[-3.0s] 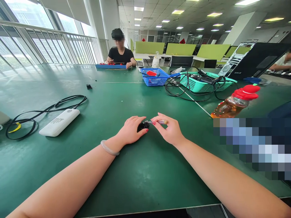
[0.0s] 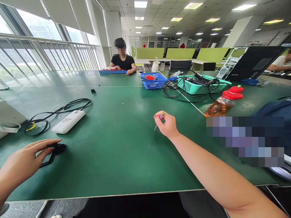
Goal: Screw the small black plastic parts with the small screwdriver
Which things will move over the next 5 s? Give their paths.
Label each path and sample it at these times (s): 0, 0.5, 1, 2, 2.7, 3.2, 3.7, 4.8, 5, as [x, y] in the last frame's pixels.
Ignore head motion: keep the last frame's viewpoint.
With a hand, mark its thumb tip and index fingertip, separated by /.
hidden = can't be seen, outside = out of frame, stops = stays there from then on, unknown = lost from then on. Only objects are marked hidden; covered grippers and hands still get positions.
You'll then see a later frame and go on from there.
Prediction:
small silver screwdriver: [157, 123] [158, 123] [158, 123] [157, 122] [152, 123] [147, 131] [149, 130] [155, 118] [154, 118]
black plastic mount assembly: hidden hidden hidden [124, 131] [140, 124] stops
right hand: [156, 116]/[156, 121] [155, 116]/[156, 121] [156, 116]/[156, 121] [154, 117]/[155, 121] [149, 124]/[147, 123] [143, 134]/[143, 135] [144, 131]/[143, 133] [153, 116]/[152, 119] [151, 117]/[151, 120]

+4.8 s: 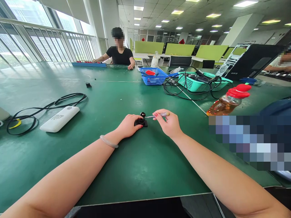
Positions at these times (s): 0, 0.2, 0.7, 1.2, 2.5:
small silver screwdriver: [158, 116] [157, 116] [158, 115] [154, 120] [154, 114]
left hand: [142, 125]/[143, 119] [142, 126]/[143, 119] [142, 127]/[144, 119] [143, 128]/[144, 119] [137, 117]/[136, 117]
right hand: [156, 114]/[154, 117] [154, 114]/[153, 118] [155, 110]/[155, 114] [151, 119]/[150, 122] [153, 115]/[151, 115]

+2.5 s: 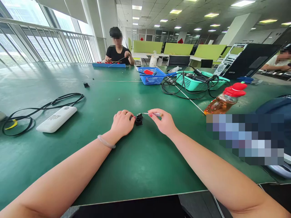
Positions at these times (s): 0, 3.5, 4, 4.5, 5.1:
black plastic mount assembly: [138, 120] [32, 161] [41, 157] [46, 155] [139, 120]

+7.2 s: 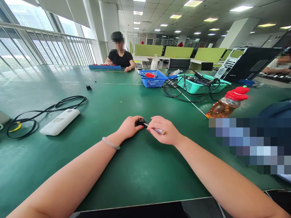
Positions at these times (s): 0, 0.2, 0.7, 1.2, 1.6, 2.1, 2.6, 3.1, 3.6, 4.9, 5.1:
small silver screwdriver: [155, 129] [156, 126] [160, 118] [159, 119] [157, 123] [157, 122] [162, 114] [158, 115] [157, 116] [160, 119] [160, 118]
black plastic mount assembly: [140, 122] [140, 122] [141, 124] [142, 125] [141, 124] [141, 125] [141, 123] [139, 120] [137, 122] [133, 136] [110, 152]
left hand: [142, 126]/[143, 120] [142, 126]/[143, 118] [142, 127]/[143, 117] [142, 128]/[144, 119] [143, 129]/[144, 119] [142, 128]/[144, 119] [136, 118]/[139, 111] [143, 121]/[142, 118] [141, 124]/[140, 115] [136, 138]/[138, 135] [113, 154]/[118, 149]
right hand: [150, 129]/[148, 132] [151, 127]/[149, 129] [156, 117]/[155, 116] [154, 116]/[155, 120] [151, 122]/[151, 126] [152, 120]/[152, 123] [157, 115]/[157, 115] [154, 115]/[154, 114] [155, 115]/[155, 115] [160, 112]/[159, 116] [160, 112]/[159, 116]

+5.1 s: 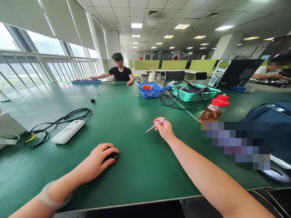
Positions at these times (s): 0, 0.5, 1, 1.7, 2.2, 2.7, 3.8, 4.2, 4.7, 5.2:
black plastic mount assembly: [111, 157] [67, 157] [59, 155] [64, 155] [62, 159] [62, 158] [64, 156] [62, 155] [65, 155] [69, 156]
left hand: [114, 158]/[118, 154] [72, 155]/[78, 151] [50, 151]/[53, 149] [61, 150]/[68, 148] [59, 161]/[60, 150] unknown

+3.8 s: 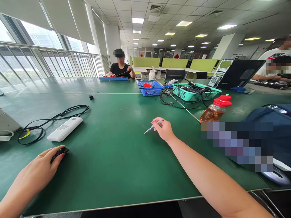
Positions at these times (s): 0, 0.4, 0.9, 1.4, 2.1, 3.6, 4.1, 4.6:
small silver screwdriver: [154, 126] [154, 126] [153, 126] [153, 126] [151, 133] [146, 144] [146, 144] [146, 141]
black plastic mount assembly: [60, 153] [58, 153] [62, 153] [66, 153] [138, 130] stops
right hand: [153, 122]/[153, 125] [152, 121]/[152, 125] [152, 122]/[152, 125] [152, 122]/[152, 126] [146, 133]/[148, 136] [139, 145]/[145, 145] [137, 148]/[145, 144] [139, 142]/[146, 143]

